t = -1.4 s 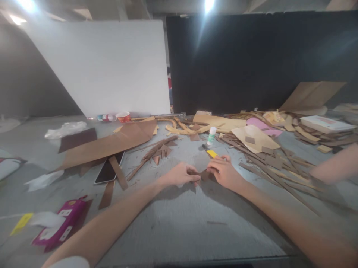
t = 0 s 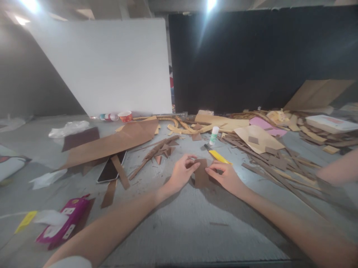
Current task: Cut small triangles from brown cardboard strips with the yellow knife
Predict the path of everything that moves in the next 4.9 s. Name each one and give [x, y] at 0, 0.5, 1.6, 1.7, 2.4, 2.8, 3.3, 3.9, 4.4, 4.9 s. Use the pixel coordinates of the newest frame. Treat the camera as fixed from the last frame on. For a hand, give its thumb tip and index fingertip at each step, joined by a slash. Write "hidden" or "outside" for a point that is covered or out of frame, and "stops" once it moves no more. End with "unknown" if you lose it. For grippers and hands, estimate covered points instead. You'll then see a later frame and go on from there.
small brown cardboard strip: [201, 173] [200, 180] [201, 171] [201, 171] [201, 168] [203, 166] stops
left hand: [201, 163]/[197, 159] [203, 169]/[203, 167] [207, 174]/[203, 176] [207, 174]/[203, 177] [206, 170]/[202, 175] [200, 162]/[199, 169] [197, 165]/[197, 166] [200, 175]/[206, 173] [199, 175]/[207, 171] [196, 175]/[207, 171]
right hand: [206, 169]/[209, 178] [207, 167]/[210, 174] [208, 168]/[210, 173] [207, 167]/[211, 174] [209, 165]/[212, 172] [211, 163]/[214, 170] [211, 164]/[214, 170] [209, 164]/[210, 169] [208, 169]/[211, 175] [208, 170]/[210, 177]

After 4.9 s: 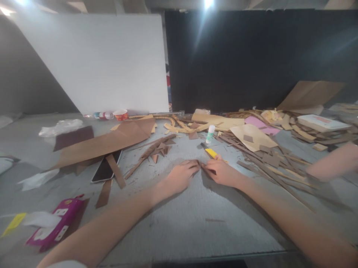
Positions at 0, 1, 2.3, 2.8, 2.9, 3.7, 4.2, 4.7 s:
right hand: [204, 168]/[206, 176] [205, 170]/[208, 177] [205, 170]/[206, 177] [207, 173]/[208, 179] [206, 173]/[206, 178] [208, 167]/[210, 173] [207, 167]/[206, 170] [207, 167]/[204, 169]

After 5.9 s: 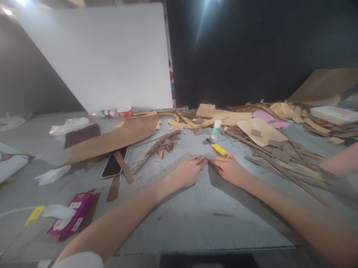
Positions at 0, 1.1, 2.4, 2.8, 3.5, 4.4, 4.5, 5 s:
small brown cardboard strip: [208, 161] [206, 161] [205, 164] [199, 154] [197, 150] stops
yellow utility knife: [219, 150] [219, 150] [219, 150] [218, 148] [206, 154] [200, 156] [200, 156] [205, 158]
left hand: [196, 171]/[207, 161] [196, 173]/[207, 162] [194, 170]/[204, 162] [189, 166]/[195, 160] [189, 162]/[194, 156] stops
right hand: [215, 164]/[209, 165] [220, 170]/[219, 174] [220, 156]/[216, 147] [222, 152]/[218, 145] [211, 163]/[206, 152] [205, 165]/[200, 154] stops

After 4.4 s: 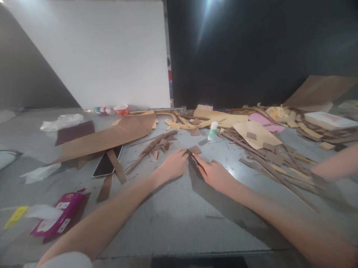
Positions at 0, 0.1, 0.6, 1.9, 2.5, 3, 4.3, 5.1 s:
small brown cardboard strip: [194, 150] [194, 150] [194, 151] [203, 165] [205, 161] [210, 165] [208, 174] [208, 174]
yellow utility knife: [195, 158] [195, 158] [200, 160] [224, 153] stops
left hand: [184, 162]/[190, 159] [184, 162]/[190, 159] [184, 162]/[190, 159] [189, 166]/[198, 167] [200, 166]/[199, 170] [206, 173]/[202, 181] [208, 176]/[208, 184] [209, 176]/[207, 185]
right hand: [200, 167]/[195, 155] [200, 166]/[195, 154] [202, 166]/[195, 157] [203, 168]/[207, 163] [203, 164]/[205, 168] [206, 170]/[209, 172] [205, 171]/[211, 178] [205, 170]/[211, 178]

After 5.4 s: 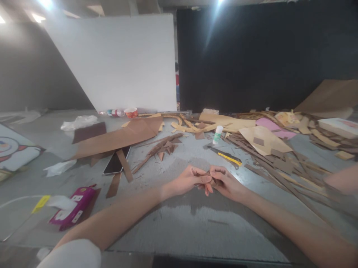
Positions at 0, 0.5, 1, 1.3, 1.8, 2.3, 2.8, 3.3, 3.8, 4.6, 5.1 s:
small brown cardboard strip: [212, 177] [216, 172] [220, 167] [214, 163] [210, 167] [206, 169] [206, 169] [204, 167] [205, 170] [205, 170] [207, 165]
small brown cardboard triangle: hidden [204, 170] [194, 160] [187, 156] [177, 149] stops
left hand: [213, 180]/[212, 190] [206, 167]/[207, 176] [196, 155]/[197, 161] [187, 152]/[188, 148] [206, 172]/[203, 177] [203, 165]/[203, 164] [202, 165]/[203, 163] [205, 170]/[206, 167] [205, 169]/[207, 166] [202, 166]/[205, 164] [199, 177]/[209, 175]

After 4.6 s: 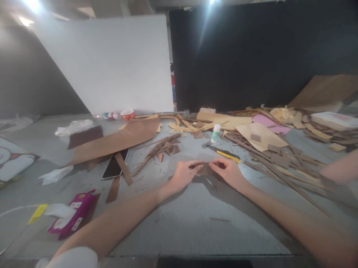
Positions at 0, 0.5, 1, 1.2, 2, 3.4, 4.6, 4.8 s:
left hand: [202, 165]/[204, 163] [199, 176]/[209, 173] [196, 175]/[208, 172] [195, 176]/[208, 172] [195, 176]/[207, 172] [193, 173]/[206, 171] stops
right hand: [209, 164]/[210, 170] [210, 162]/[211, 166] [211, 169]/[205, 169] [212, 170]/[206, 170] [211, 168]/[206, 167] [212, 172]/[211, 178] [211, 171]/[210, 173] [211, 170]/[212, 176]

